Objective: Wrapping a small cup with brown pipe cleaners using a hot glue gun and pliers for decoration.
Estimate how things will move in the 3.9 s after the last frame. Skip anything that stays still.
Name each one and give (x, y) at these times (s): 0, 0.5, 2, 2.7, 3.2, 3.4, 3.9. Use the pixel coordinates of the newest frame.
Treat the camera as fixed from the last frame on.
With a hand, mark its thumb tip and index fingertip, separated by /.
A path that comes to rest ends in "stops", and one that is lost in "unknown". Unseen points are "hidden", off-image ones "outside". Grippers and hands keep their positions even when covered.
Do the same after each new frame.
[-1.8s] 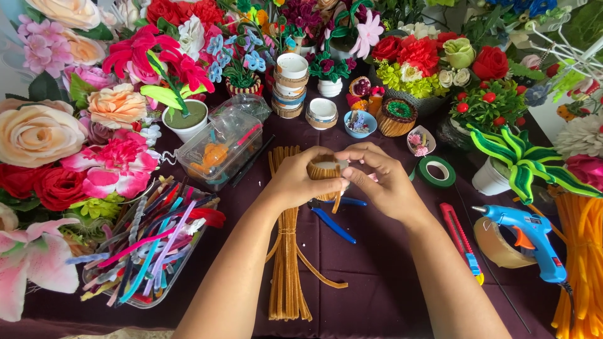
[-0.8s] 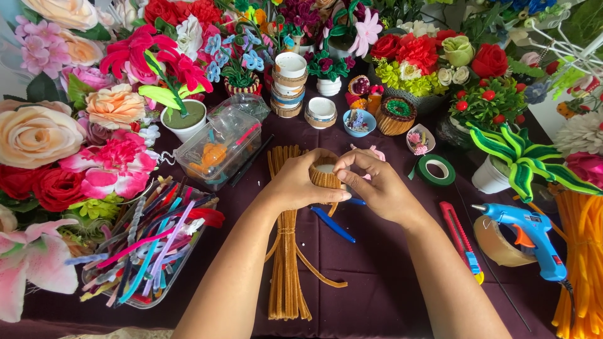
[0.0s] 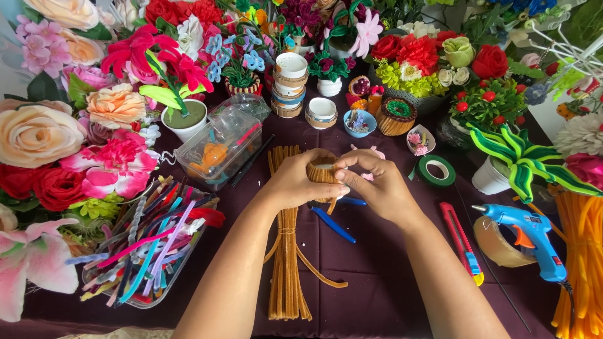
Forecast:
small cup wrapped in brown pipe cleaners: (323, 175) (325, 177) (324, 171) (309, 148) (314, 151) (317, 157) (324, 148)
left hand: (343, 194)/(336, 162) (345, 198)/(339, 162) (345, 199)/(334, 155) (331, 149)/(313, 131) (331, 146)/(316, 126) (325, 153)/(325, 146) (340, 151)/(327, 127)
right hand: (337, 174)/(337, 168) (338, 169)/(335, 170) (336, 180)/(334, 176) (331, 168)/(338, 157) (330, 162)/(329, 159) (325, 167)/(326, 158) (340, 156)/(341, 155)

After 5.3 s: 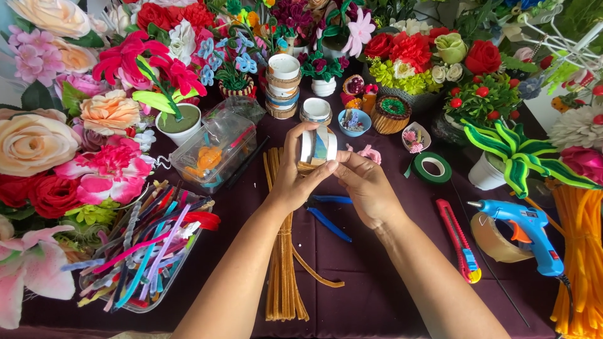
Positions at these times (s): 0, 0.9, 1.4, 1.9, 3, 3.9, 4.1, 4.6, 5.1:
small cup wrapped in brown pipe cleaners: (317, 149) (294, 152) (293, 152) (291, 151) (311, 154) (309, 146) (311, 148) (306, 148) (307, 155)
long brown pipe cleaner: hidden hidden (297, 276) (288, 328) (335, 147) (335, 162) (336, 162) (350, 175) (353, 193)
left hand: (338, 166)/(318, 125) (304, 144)/(294, 128) (302, 142)/(289, 128) (300, 146)/(292, 132) (312, 147)/(315, 122) (335, 159)/(312, 121) (337, 160)/(313, 121) (326, 155)/(310, 126) (328, 168)/(318, 131)
right hand: (317, 160)/(319, 158) (292, 269)/(291, 266) (296, 266)/(299, 267) (289, 301)/(294, 307) (347, 154)/(342, 152) (331, 164)/(330, 161) (331, 164)/(331, 163) (337, 155)/(332, 151) (321, 157)/(311, 156)

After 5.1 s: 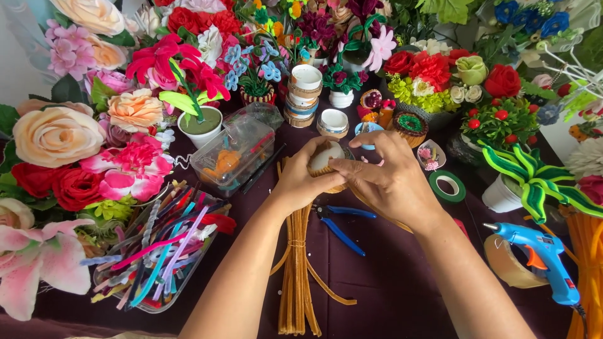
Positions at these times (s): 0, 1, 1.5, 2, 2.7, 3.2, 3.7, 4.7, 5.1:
small cup wrapped in brown pipe cleaners: (327, 165) (330, 168) (321, 155) (325, 160) (308, 156) stops
blue-handled cutting pliers: (341, 220) (341, 220) (341, 220) (341, 220) (341, 220) (353, 193) (348, 189) (343, 192) (341, 192)
long brown pipe cleaner: (371, 206) (371, 217) (387, 192) (400, 188) (372, 147) (379, 126) (388, 131) (402, 143) (383, 154)
left hand: (346, 180)/(337, 142) (348, 195)/(340, 145) (326, 148)/(322, 129) (327, 156)/(327, 138) (319, 144)/(315, 141) (308, 139)/(316, 142) (315, 150)/(322, 152) (320, 155)/(310, 137) (322, 157)/(311, 136)
right hand: (343, 168)/(333, 166) (342, 184)/(341, 175) (341, 168)/(336, 168) (337, 168)/(337, 173) (338, 257)/(343, 209) (355, 207)/(350, 192) (338, 196)/(329, 189) (335, 187)/(326, 198) (336, 188)/(326, 199)

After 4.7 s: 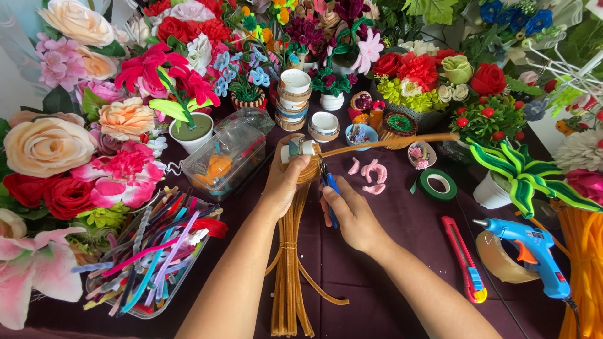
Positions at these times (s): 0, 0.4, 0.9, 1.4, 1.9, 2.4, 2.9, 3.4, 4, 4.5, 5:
small cup wrapped in brown pipe cleaners: (301, 158) (301, 158) (288, 152) (316, 172) (317, 173) (319, 172) (320, 171) (322, 162) stops
blue-handled cutting pliers: (330, 191) (329, 192) (316, 219) (325, 225) stops
long brown pipe cleaner: (386, 142) (368, 153) (345, 166) (381, 173) stops
left hand: (310, 157)/(300, 139) (311, 158)/(301, 138) (285, 145)/(294, 141) (328, 177)/(324, 150) (323, 169)/(326, 151) (331, 181)/(329, 154) (333, 180)/(328, 152) (341, 176)/(325, 139) (339, 180)/(328, 143) (340, 182)/(331, 144) (336, 176)/(327, 144)
right hand: (325, 188)/(317, 199) (325, 188)/(317, 199) (306, 240)/(328, 212) (335, 180)/(333, 176) (337, 180)/(332, 180) (338, 177)/(333, 178) (337, 179)/(337, 176) (339, 172)/(334, 170) (334, 176)/(333, 176) (336, 175)/(333, 176) (389, 157)/(382, 151)

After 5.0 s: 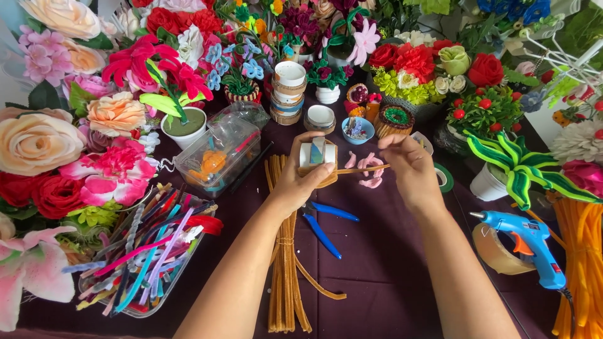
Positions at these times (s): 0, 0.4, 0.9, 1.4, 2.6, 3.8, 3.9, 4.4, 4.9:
long brown pipe cleaner: (363, 169) (373, 177) (374, 165) (365, 173) (343, 176) (362, 213) (363, 214) (362, 205) (354, 176)
left hand: (332, 171)/(322, 139) (325, 161)/(323, 136) (325, 159)/(318, 138) (336, 165)/(325, 137) (342, 169)/(322, 132) (341, 180)/(328, 136) (340, 183)/(328, 137) (332, 163)/(317, 133) (311, 146)/(317, 137)
right hand: (386, 151)/(379, 145) (342, 172)/(341, 170) (359, 159)/(355, 153) (353, 166)/(344, 159) (340, 170)/(340, 170) (338, 172)/(328, 164) (339, 171)/(329, 167) (332, 174)/(331, 146) (335, 169)/(332, 165)

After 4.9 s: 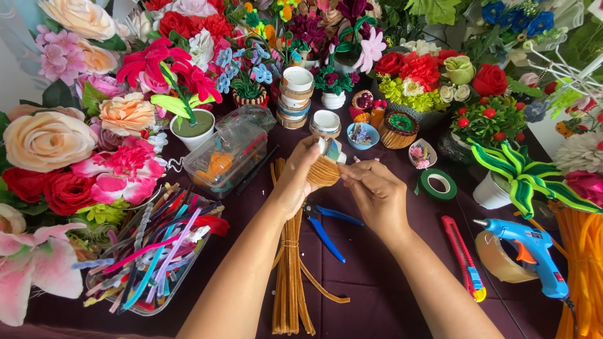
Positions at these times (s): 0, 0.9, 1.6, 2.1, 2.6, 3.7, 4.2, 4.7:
small cup wrapped in brown pipe cleaners: (325, 163) (302, 154) (299, 152) (309, 155) (310, 155) (328, 168) stops
blue-handled cutting pliers: (326, 223) (326, 223) (335, 188) (335, 186) (336, 188) (334, 226) stops
long brown pipe cleaner: (363, 181) (357, 149) (357, 140) (374, 152) (375, 152) (352, 198) stops
left hand: (319, 150)/(324, 141) (310, 146)/(306, 136) (304, 138)/(300, 140) (320, 154)/(309, 133) (322, 153)/(310, 134) (338, 169)/(334, 144) (332, 160)/(338, 145) (344, 174)/(341, 147)
right hand: (342, 174)/(339, 170) (322, 200)/(337, 198) (332, 201)/(324, 194) (334, 190)/(327, 194) (332, 182)/(324, 197) (346, 172)/(345, 174) stops

